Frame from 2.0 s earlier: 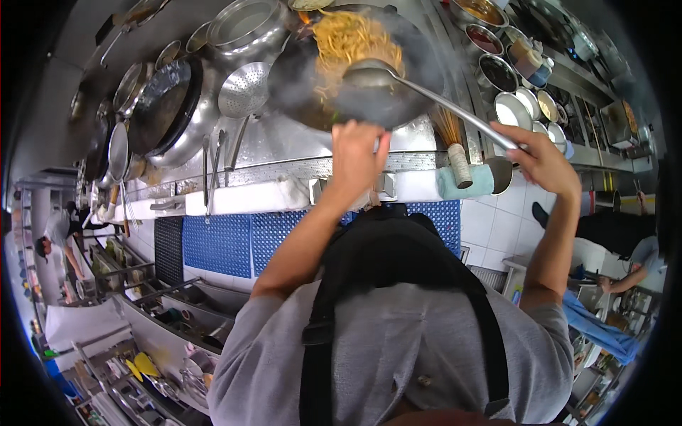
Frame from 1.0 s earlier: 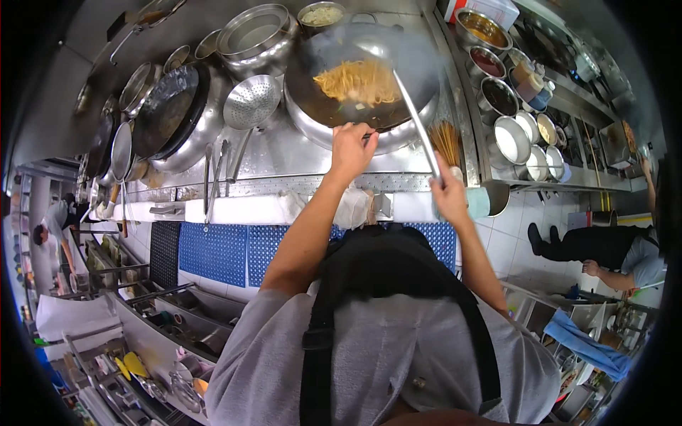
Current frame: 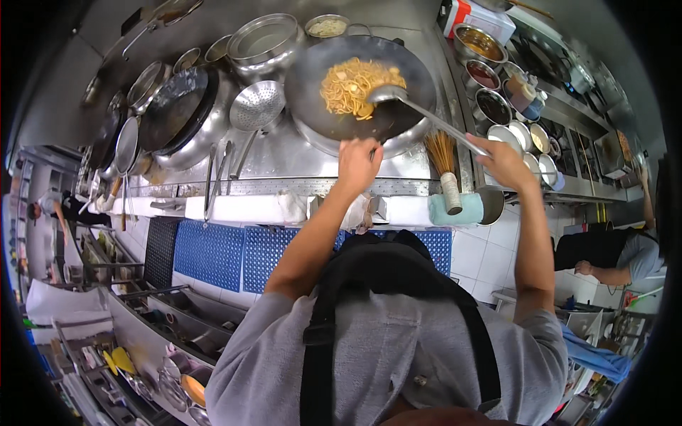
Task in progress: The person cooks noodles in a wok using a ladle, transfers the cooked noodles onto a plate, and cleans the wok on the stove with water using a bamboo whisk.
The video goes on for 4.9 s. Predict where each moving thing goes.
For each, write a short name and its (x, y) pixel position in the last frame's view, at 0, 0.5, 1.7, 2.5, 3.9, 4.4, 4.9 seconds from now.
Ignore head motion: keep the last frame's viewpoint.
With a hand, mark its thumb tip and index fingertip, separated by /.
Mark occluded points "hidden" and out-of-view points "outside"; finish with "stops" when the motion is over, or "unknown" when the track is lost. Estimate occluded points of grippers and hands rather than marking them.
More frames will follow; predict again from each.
black wok: (360, 91) (369, 94) (372, 81) (362, 111) (349, 91) (362, 98) (361, 87)
long steel ladle: (433, 117) (423, 116) (370, 98) (408, 124) (400, 131) (402, 121) (389, 144)
yellow noodles: (358, 85) (363, 73) (367, 91) (366, 67) (347, 89) (364, 101) (359, 93)
left hand: (382, 152)/(379, 152) (385, 162)/(381, 163) (371, 133)/(363, 135) (386, 182)/(381, 183) (382, 153)/(377, 154) (384, 140)/(378, 140) (375, 135)/(371, 133)
right hand: (485, 164)/(474, 140) (466, 159)/(458, 137) (396, 134)/(391, 112) (450, 182)/(442, 150) (460, 183)/(444, 149) (449, 167)/(440, 140) (418, 208)/(420, 181)

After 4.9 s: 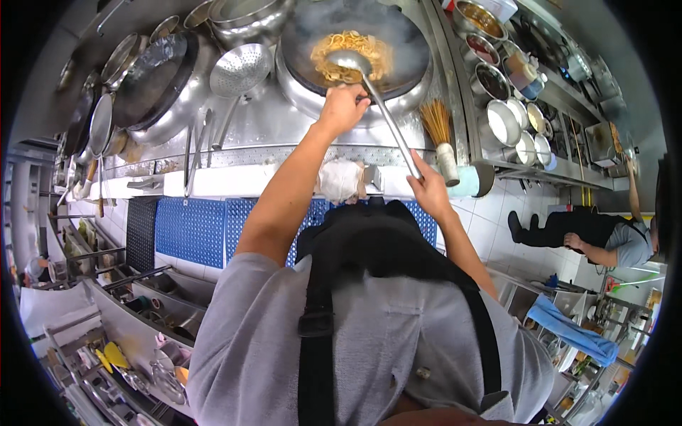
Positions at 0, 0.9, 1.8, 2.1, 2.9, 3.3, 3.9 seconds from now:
black wok: (354, 49) (354, 67) (352, 52) (353, 43) (359, 44) (360, 46) (369, 55)
long steel ladle: (384, 110) (426, 93) (396, 79) (379, 101) (384, 106) (384, 121) (422, 103)
yellow noodles: (352, 55) (354, 43) (351, 36) (349, 54) (356, 49) (357, 50) (358, 62)
left hand: (369, 100)/(364, 97) (383, 140)/(378, 142) (375, 122)/(370, 123) (372, 99)/(366, 100) (372, 97)/(367, 97) (364, 97)/(357, 98) (375, 109)/(369, 110)
right hand: (414, 178)/(416, 149) (480, 152)/(470, 118) (424, 150)/(429, 125) (398, 164)/(404, 139) (400, 170)/(407, 148) (405, 183)/(408, 158) (456, 149)/(444, 120)

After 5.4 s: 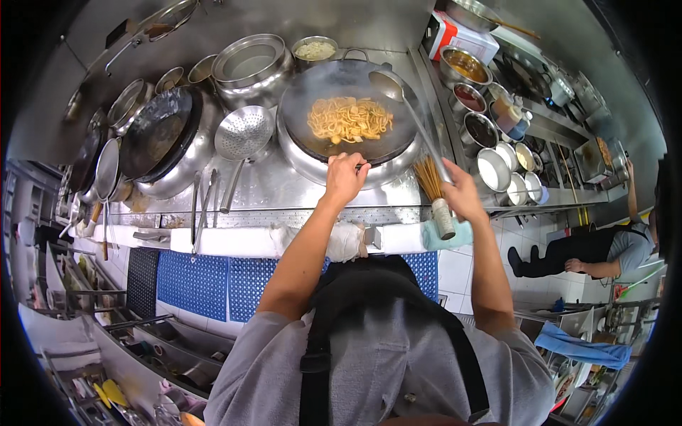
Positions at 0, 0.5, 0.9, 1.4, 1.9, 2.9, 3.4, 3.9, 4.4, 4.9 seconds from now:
long steel ladle: (420, 128) (402, 117) (352, 138) (395, 165) (406, 166) (416, 150) (395, 148) (396, 130) (367, 147) (399, 158)
yellow noodles: (350, 118) (341, 115) (341, 119) (359, 119) (350, 127) (356, 116) (345, 117) (340, 116) (351, 119) (372, 116)
right hand: (445, 185)/(444, 159) (407, 164)/(413, 144) (392, 185)/(384, 158) (449, 218)/(438, 191) (460, 215)/(447, 189) (464, 195)/(454, 167) (409, 202)/(415, 179) (402, 176)/(408, 156) (408, 184)/(397, 159) (440, 205)/(430, 178)

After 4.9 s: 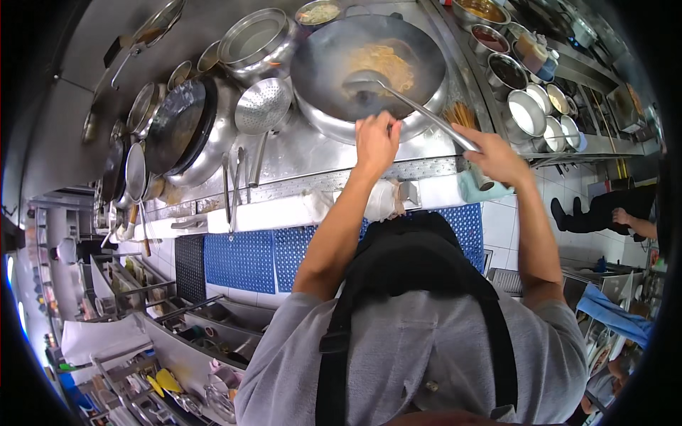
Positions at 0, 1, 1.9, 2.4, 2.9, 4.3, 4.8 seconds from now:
black wok: (368, 69) (363, 80) (362, 70) (361, 67) (361, 67) (364, 83) (358, 69)
long steel ladle: (419, 109) (417, 95) (432, 68) (415, 65) (413, 103) (430, 95) (422, 124)
yellow noodles: (382, 68) (355, 65) (360, 74) (360, 74) (371, 87) (357, 61) (357, 72)
small white cloth: (317, 204) (317, 204) (317, 204) (306, 206) (313, 179) (368, 156) (362, 119)
left hand: (398, 127)/(392, 129) (403, 148)/(398, 149) (387, 123)/(383, 121) (318, 206)/(292, 197) (311, 176)/(321, 168) (365, 144)/(368, 141) (361, 109)/(364, 107)
right hand: (470, 155)/(456, 126) (476, 139)/(459, 108) (451, 119)/(453, 98) (426, 110)/(428, 85) (465, 153)/(446, 123) (465, 169)/(463, 137) (470, 171)/(458, 140)

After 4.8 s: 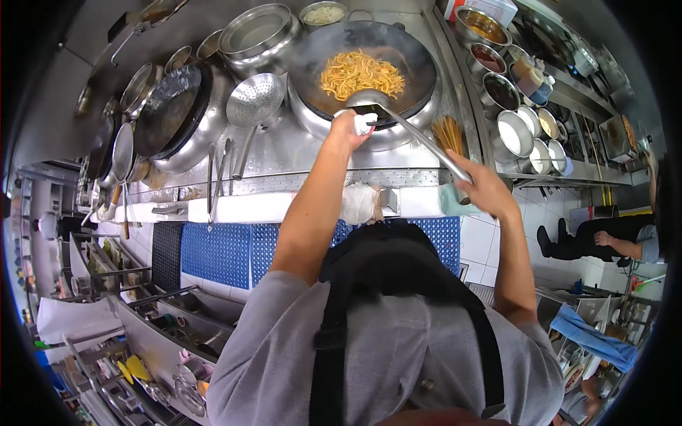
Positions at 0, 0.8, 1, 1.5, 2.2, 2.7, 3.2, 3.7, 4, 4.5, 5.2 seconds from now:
black wok: (362, 72) (369, 86) (370, 78) (365, 87) (363, 79) (325, 182) (306, 341) outside outside outside outside
long steel ladle: (416, 133) (452, 125) (420, 111) (436, 109) (456, 95) (391, 175) (338, 260) (315, 385) (295, 399) (266, 405) (262, 390)
yellow noodles: (361, 76) (372, 68) (371, 73) (366, 71) (362, 62) (322, 187) (298, 334) outside outside outside outside
small white cloth: (358, 121) (370, 157) (368, 136) (365, 157) (376, 185) (369, 264) (402, 339) (387, 405) (375, 413) (356, 419) (356, 420)
left hand: (359, 112)/(362, 110) (367, 140)/(369, 139) (366, 129)/(369, 129) (362, 149)/(366, 148) (374, 163)/(376, 158) (366, 245)/(361, 238) (386, 320)/(372, 320) (377, 389)/(368, 389) (367, 400)/(362, 401) (351, 412)/(353, 417) (354, 418)/(361, 423)
right hand: (457, 184)/(449, 153) (504, 167)/(491, 139) (469, 157)/(461, 131) (439, 183)/(444, 165) (463, 180)/(475, 139) (449, 193)/(426, 175) (401, 223)/(369, 230) (338, 353)/(322, 357) (305, 368)/(294, 371) (261, 373)/(261, 380) (267, 345)/(256, 362)

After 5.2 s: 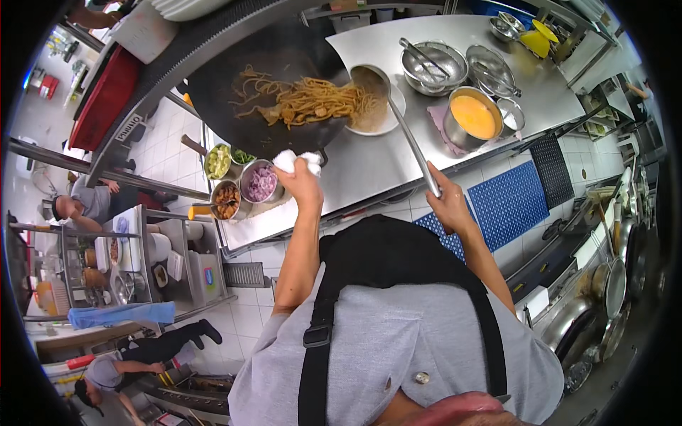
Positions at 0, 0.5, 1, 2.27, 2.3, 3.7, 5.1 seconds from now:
black wok: (272, 94) (280, 88) (278, 79) (284, 74) (285, 72) (278, 69) (299, 76)
long steel ladle: (407, 133) (381, 104) (416, 120) (339, 75) (338, 76) (343, 82) (409, 132)
yellow noodles: (309, 102) (302, 99) (305, 94) (306, 87) (307, 87) (373, 105) (372, 119)
small white cloth: (297, 162) (306, 160) (303, 148) (305, 143) (307, 143) (303, 133) (312, 131)
left hand: (300, 158)/(289, 155) (308, 155)/(297, 150) (306, 144)/(296, 139) (308, 139)/(295, 133) (310, 139)/(298, 133) (302, 127)/(290, 126) (315, 128)/(304, 126)
right hand: (429, 196)/(430, 165) (420, 152)/(413, 123) (463, 172)/(453, 147) (389, 128)/(382, 101) (382, 125)/(375, 99) (380, 132)/(375, 105) (452, 180)/(446, 157)

